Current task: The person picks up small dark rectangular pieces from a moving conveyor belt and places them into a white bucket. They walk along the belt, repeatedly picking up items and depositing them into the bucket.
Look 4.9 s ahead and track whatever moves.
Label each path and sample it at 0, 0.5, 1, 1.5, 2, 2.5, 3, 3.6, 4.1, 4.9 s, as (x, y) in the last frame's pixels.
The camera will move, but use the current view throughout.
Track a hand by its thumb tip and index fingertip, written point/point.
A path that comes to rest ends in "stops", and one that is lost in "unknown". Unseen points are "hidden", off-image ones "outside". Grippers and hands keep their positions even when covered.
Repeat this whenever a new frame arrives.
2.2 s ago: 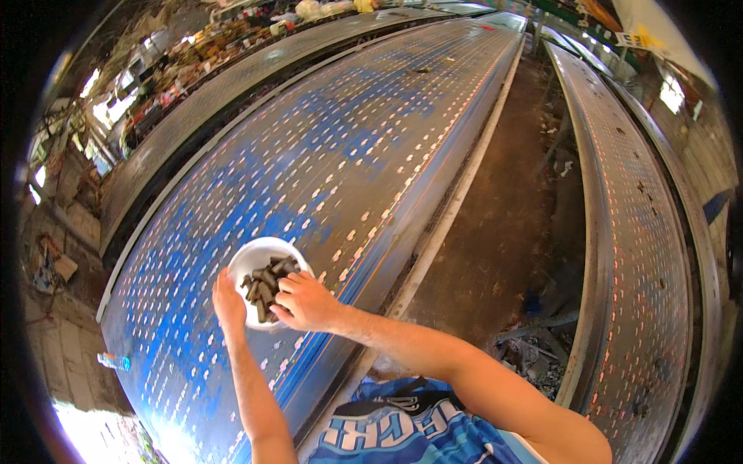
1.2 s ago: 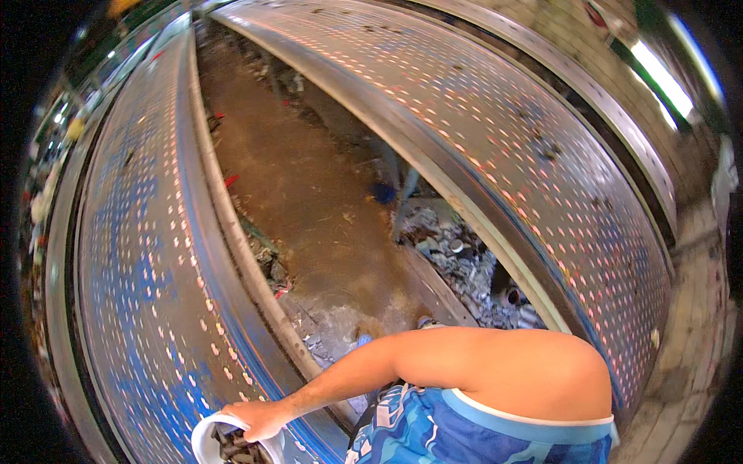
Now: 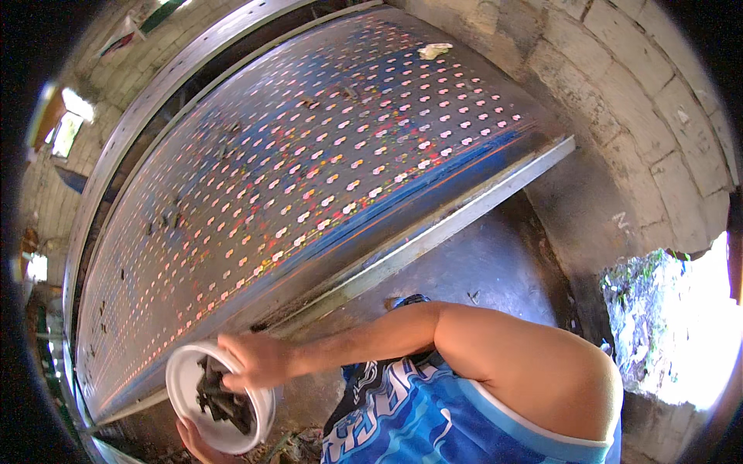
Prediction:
white plastic bucket: (218, 397) (237, 235) (243, 237) (242, 237) (241, 240) (240, 237) (241, 235) (238, 233) (240, 229) (254, 215)
bunch of small dark pieces: (351, 93) (351, 93) (351, 93) (305, 103) (229, 133) (215, 171) (254, 178) (307, 180) (320, 158) hidden
left hand: (185, 404)/(187, 389) (196, 239)/(207, 240) (201, 229)/(197, 236) (202, 230)/(199, 242) (204, 233)/(202, 242) (207, 226)/(203, 238) (201, 228)/(204, 240) (191, 230)/(205, 245) (195, 290)/(211, 275) (215, 245)/(224, 247)
right hand: (230, 384)/(226, 353) (262, 220)/(275, 206) (344, 116)/(353, 105) (305, 108)/(307, 100) (228, 150)/(224, 127) (217, 187)/(214, 177) (261, 196)/(253, 192) (330, 185)/(309, 185) (330, 178)/(318, 165) (301, 195)/(302, 183)

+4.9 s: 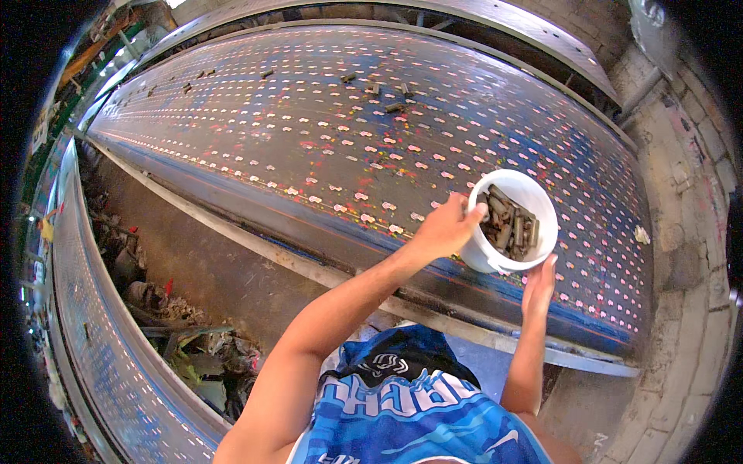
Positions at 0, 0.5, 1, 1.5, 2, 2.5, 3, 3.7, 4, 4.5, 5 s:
white plastic bucket: (511, 222) (509, 244) (280, 135) (229, 122) (227, 125) (227, 125) (231, 120) (232, 114) (234, 112) (229, 112) (224, 115)
bunch of small dark pieces: (380, 93) (380, 93) (380, 93) (380, 93) (363, 85) (329, 95) (332, 109) (337, 134) (351, 152) (311, 122) (220, 100)
left hand: (483, 210)/(464, 208) (467, 230)/(464, 199) (243, 141)/(245, 132) (210, 103)/(202, 102) (208, 102)/(198, 103) (208, 104)/(200, 105) (207, 99)/(204, 103) (216, 97)/(215, 100) (219, 99)/(217, 102) (213, 100)/(212, 99) (206, 110)/(207, 106)
right hand: (551, 256)/(548, 243) (480, 298)/(493, 275) (278, 166)/(292, 140) (332, 104)/(348, 86) (350, 93)/(370, 73) (322, 98)/(330, 91) (321, 112)/(335, 107) (330, 132)/(343, 131) (343, 144)/(356, 154) (314, 95)/(323, 106) (218, 101)/(223, 92)

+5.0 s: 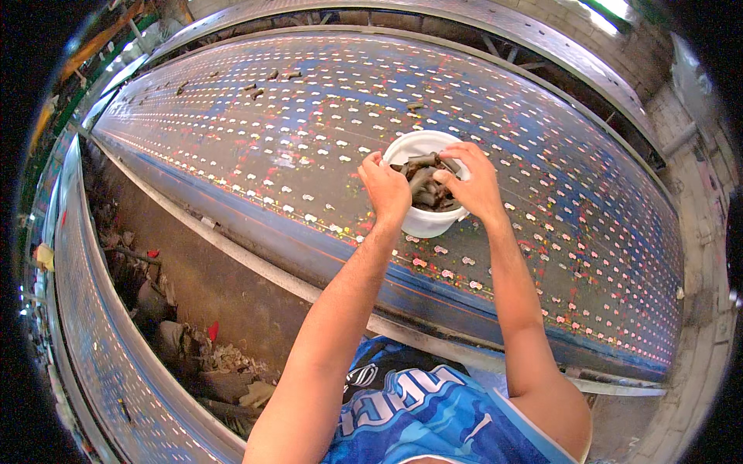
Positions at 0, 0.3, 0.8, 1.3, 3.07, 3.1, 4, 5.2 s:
white plastic bucket: (425, 182) (436, 181) (442, 187) (327, 168) (207, 134) (207, 134) (198, 124) (199, 121)
small dark rectangular piece: (414, 107) (414, 107) (414, 107) (414, 107) (265, 65) (248, 67) hidden hidden
left hand: (385, 161)/(380, 152) (391, 161)/(385, 151) (396, 179)/(395, 157) (281, 172)/(282, 152) (180, 113)/(188, 117) (180, 113)/(189, 117) (197, 115)/(196, 106) (198, 119)/(200, 111)
right hand: (441, 167)/(446, 153) (481, 203)/(489, 192) (431, 250)/(451, 227) (332, 218)/(341, 195) (272, 80)/(270, 74) (252, 80)/(249, 74) (201, 116)/(205, 114) (265, 99)/(266, 92)

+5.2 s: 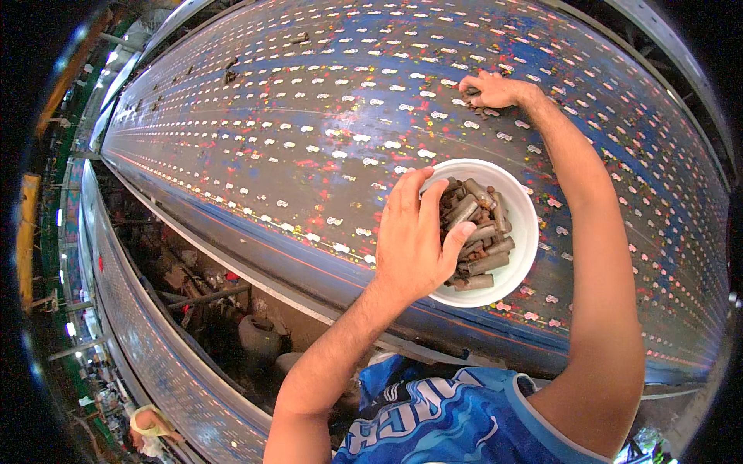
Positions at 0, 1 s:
bunch of small dark pieces: (478, 101) (513, 135)
right hand: (473, 107)/(459, 87) (511, 157)/(504, 121)

